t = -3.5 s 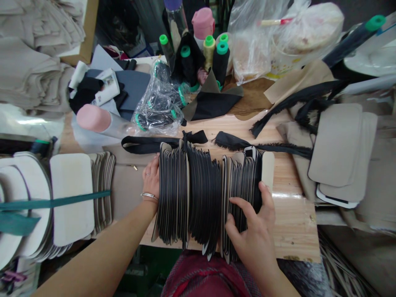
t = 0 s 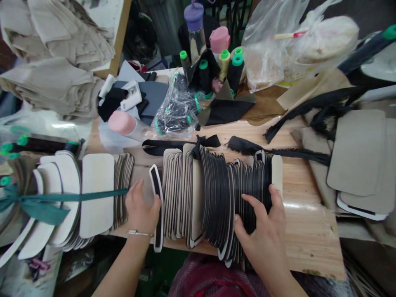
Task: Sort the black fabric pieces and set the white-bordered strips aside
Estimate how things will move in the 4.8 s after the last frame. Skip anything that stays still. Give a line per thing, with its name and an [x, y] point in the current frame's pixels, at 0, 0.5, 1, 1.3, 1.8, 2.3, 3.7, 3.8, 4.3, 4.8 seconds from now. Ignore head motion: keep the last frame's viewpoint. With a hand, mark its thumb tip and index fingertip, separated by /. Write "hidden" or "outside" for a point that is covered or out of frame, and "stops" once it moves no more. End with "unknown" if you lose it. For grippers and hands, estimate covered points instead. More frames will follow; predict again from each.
stack of black and beige fabric pieces: [217, 200] [217, 195] [216, 192] [217, 192] [216, 193] [216, 192] [214, 192] [214, 192] [210, 191] [209, 190]
white-bordered black strip: [157, 207] [147, 204] stops
left hand: [157, 194]/[144, 179] [225, 224]/[228, 221] [221, 222]/[225, 220] [220, 222]/[227, 220] [220, 222]/[226, 222] [219, 222]/[224, 224] [215, 221]/[222, 223] [215, 221]/[222, 223] [205, 214]/[205, 204] [206, 214]/[204, 204]
right hand: [239, 214]/[245, 198] [242, 215]/[238, 204] [237, 211]/[236, 207] [234, 212]/[233, 209] [236, 211]/[234, 207] [228, 211]/[229, 209] [222, 208]/[226, 208] [222, 208]/[227, 207] [219, 207]/[220, 205] [221, 206]/[221, 201]

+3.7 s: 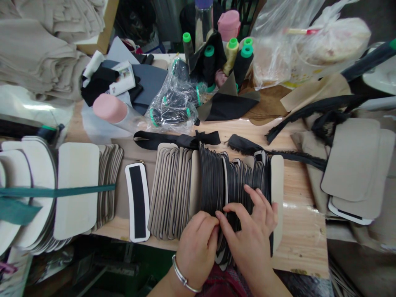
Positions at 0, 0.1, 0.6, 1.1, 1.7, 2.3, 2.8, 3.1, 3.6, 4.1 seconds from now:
stack of black and beige fabric pieces: [213, 194] [214, 194] [210, 192] [209, 191] stops
left hand: [214, 225]/[221, 228] [214, 225]/[222, 228] [203, 217]/[204, 207] [204, 217]/[203, 206] [201, 216]/[201, 206] [201, 217]/[201, 206] [202, 217]/[201, 207] [198, 215]/[200, 206] [195, 211]/[200, 206] [194, 211]/[199, 207]
right hand: [223, 211]/[227, 211] [223, 211]/[228, 210] [219, 210]/[220, 207] [222, 210]/[222, 204] [216, 208]/[217, 205] [215, 207]/[216, 203] [214, 206]/[213, 201] [210, 206]/[210, 204] [206, 205]/[208, 202] [205, 204]/[206, 201]

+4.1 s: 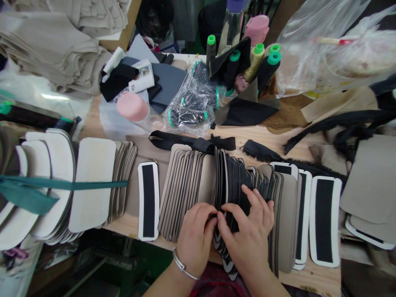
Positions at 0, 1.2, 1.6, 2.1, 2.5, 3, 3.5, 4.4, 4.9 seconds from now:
stack of black and beige fabric pieces: [226, 197] [228, 207] [231, 214] [234, 225] [225, 221] [241, 225] [241, 226] [239, 212] [238, 212]
white-bordered black strip: [148, 201] [149, 197] [148, 201] [147, 205] [140, 197] [166, 202] hidden hidden hidden
left hand: [211, 219]/[217, 214] [150, 198]/[141, 185] [147, 219]/[140, 186] [134, 249]/[141, 209] [139, 200]/[142, 195] [165, 203]/[168, 194] [166, 208]/[167, 188] [201, 221]/[176, 183] [201, 217]/[177, 182]
right hand: [224, 212]/[225, 209] [222, 211]/[230, 215] [222, 219]/[231, 221] [230, 227]/[224, 212] [213, 227]/[200, 221] [207, 224]/[201, 218] [203, 221]/[202, 204] [207, 209]/[208, 196] [212, 212]/[206, 209]

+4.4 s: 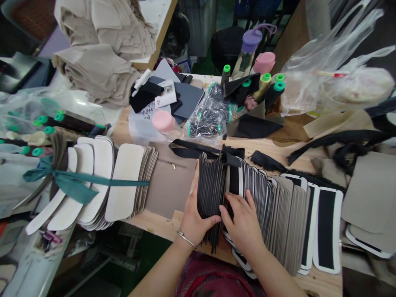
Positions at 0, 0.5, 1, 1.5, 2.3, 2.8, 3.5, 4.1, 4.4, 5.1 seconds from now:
left hand: [218, 217]/[197, 184] [217, 214]/[198, 184] [216, 213]/[197, 185] [213, 212]/[197, 185] [212, 211]/[197, 185] [211, 211]/[197, 185] [208, 208]/[198, 185] [207, 207]/[198, 185] stops
right hand: [224, 207]/[224, 197] [228, 209]/[223, 207] [222, 208]/[223, 207] [225, 207]/[222, 204] [223, 206]/[224, 199] [220, 206]/[221, 203] [217, 206]/[220, 203] [216, 204]/[219, 202] [217, 205]/[220, 196] [213, 204]/[218, 204]

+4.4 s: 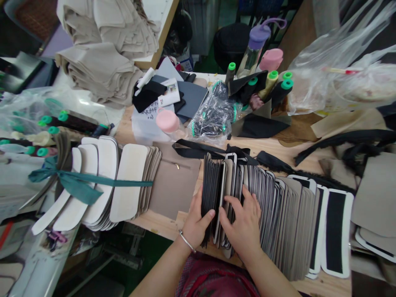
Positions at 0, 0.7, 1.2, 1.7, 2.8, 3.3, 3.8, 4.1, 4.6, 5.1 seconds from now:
left hand: [213, 210]/[202, 187] [210, 209]/[202, 188] [209, 209]/[203, 189] [209, 208]/[203, 187] [208, 209]/[203, 188] [210, 211]/[203, 189] [208, 210]/[201, 188] [205, 209]/[202, 190] [206, 209]/[201, 189] [203, 206]/[203, 190]
right hand: [224, 208]/[227, 198] [219, 206]/[225, 206] [219, 207]/[219, 204] [215, 206]/[219, 208] [217, 204]/[218, 197] [215, 204]/[216, 202] [221, 204]/[217, 196] [213, 203]/[214, 201] [217, 203]/[218, 192] [211, 201]/[213, 199]

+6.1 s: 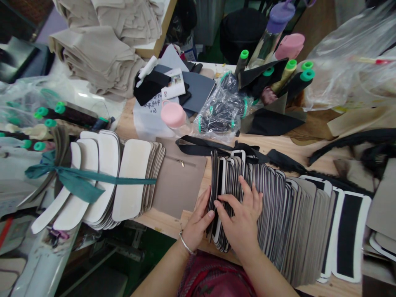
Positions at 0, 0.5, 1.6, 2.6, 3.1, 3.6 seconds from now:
stack of black and beige fabric pieces: [268, 216] [268, 216] [300, 252] [308, 260] [283, 254] [275, 245]
left hand: [214, 212]/[210, 190] [213, 211]/[210, 190] [215, 232]/[212, 207] unknown
right hand: [220, 202]/[221, 199] [223, 202]/[223, 195] [235, 236]/[229, 229] outside [358, 276]/[350, 258] [340, 254]/[332, 242]

